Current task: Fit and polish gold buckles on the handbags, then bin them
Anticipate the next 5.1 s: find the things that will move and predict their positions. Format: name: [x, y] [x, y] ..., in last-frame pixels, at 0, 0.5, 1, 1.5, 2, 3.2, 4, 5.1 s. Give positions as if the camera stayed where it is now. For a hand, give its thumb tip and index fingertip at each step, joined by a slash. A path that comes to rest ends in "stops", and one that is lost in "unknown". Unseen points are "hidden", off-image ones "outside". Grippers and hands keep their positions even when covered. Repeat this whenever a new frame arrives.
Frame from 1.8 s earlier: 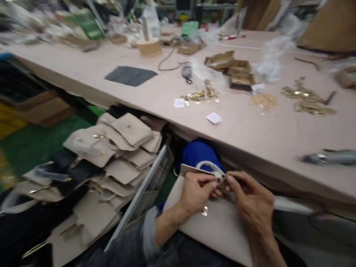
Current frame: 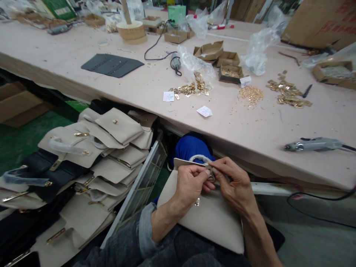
beige handbag: [205, 209] [207, 213] [203, 209] [208, 208] [209, 206] [210, 207] [208, 204] [217, 172]
left hand: [214, 169]/[213, 174] [212, 168]/[203, 165] [214, 169]/[218, 167] [217, 162]/[216, 164] [219, 160]/[218, 160] [221, 157]/[216, 160] [218, 156]/[216, 161] [219, 154]/[214, 157]
right hand: [216, 170]/[208, 164] [218, 178]/[209, 170] [216, 175]/[214, 171] [217, 163]/[213, 167] [219, 157]/[216, 159] [219, 153]/[216, 157] [217, 150]/[216, 159] [237, 137]/[234, 145]

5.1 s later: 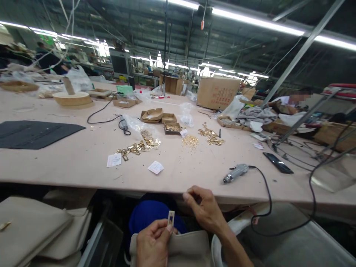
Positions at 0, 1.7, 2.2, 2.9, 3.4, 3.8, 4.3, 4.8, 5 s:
beige handbag: [178, 251] [141, 255] outside outside outside stops
gold buckle plate: hidden hidden [167, 178] [176, 221] stops
left hand: [174, 221]/[172, 226] [170, 221]/[167, 218] [170, 217]/[171, 219] [177, 222]/[181, 219] [174, 228]/[180, 218] [174, 228]/[179, 217] [175, 229]/[180, 219] stops
right hand: [184, 194]/[186, 202] [125, 161]/[126, 160] [165, 184]/[167, 179] [177, 213]/[176, 209] [176, 214]/[175, 211] [176, 215]/[174, 212] [176, 215]/[172, 211] [176, 220]/[173, 215] [175, 221]/[172, 215]

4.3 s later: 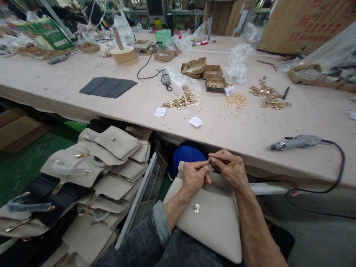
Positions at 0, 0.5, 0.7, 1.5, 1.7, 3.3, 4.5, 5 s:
beige handbag: [205, 209] [205, 209] [204, 209] [204, 211] [203, 210] [206, 197] [210, 187] [211, 188]
grey corded electric screwdriver: [296, 142] [296, 142] [296, 142] [296, 142] [296, 142] [291, 131] [271, 128] [270, 127]
left hand: [210, 166]/[214, 162] [209, 166]/[214, 163] [209, 166]/[214, 163] [208, 167]/[213, 165] [210, 165]/[213, 167] [211, 161]/[211, 168] [211, 158]/[211, 165] [212, 158]/[212, 166]
right hand: [212, 158]/[209, 155] [212, 160]/[210, 157] [212, 160]/[209, 156] [208, 160]/[209, 158] [208, 159]/[208, 160] [294, 119]/[295, 122] [279, 114]/[275, 121] [278, 115]/[272, 121]

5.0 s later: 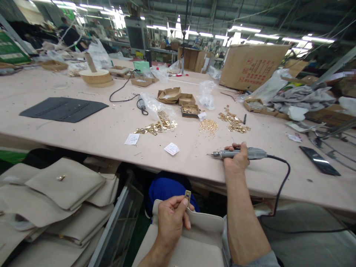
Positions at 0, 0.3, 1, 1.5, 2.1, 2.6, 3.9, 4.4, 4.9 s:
beige handbag: [191, 243] [191, 245] [190, 245] [190, 244] outside outside hidden hidden [189, 266]
grey corded electric screwdriver: [240, 154] [240, 154] [241, 155] [242, 155] [251, 190] [235, 200] hidden hidden [268, 219]
right hand: [244, 142]/[240, 147] [244, 142]/[240, 147] [243, 143]/[241, 148] [245, 144]/[242, 148] [243, 169]/[239, 174] [220, 176]/[222, 182] unknown

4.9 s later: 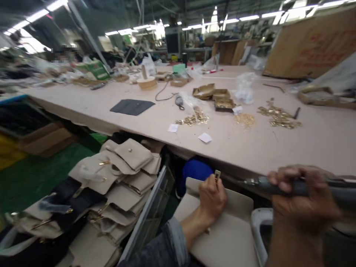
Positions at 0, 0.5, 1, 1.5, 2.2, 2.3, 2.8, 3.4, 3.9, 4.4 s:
beige handbag: [220, 226] [220, 227] [219, 215] [222, 210] [221, 211] [221, 211] [220, 212] [219, 233] [217, 235] [217, 235]
grey corded electric screwdriver: [303, 188] [318, 171] hidden hidden [291, 147] [291, 147] [291, 148] [307, 161] [268, 175] hidden
right hand: [313, 170]/[304, 177] [311, 155]/[313, 160] unknown

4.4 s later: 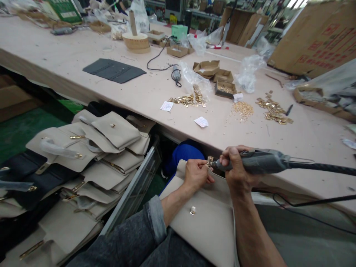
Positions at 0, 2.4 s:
beige handbag: [201, 212] outside
gold buckle plate: [210, 161] outside
left hand: [209, 167]/[215, 168] outside

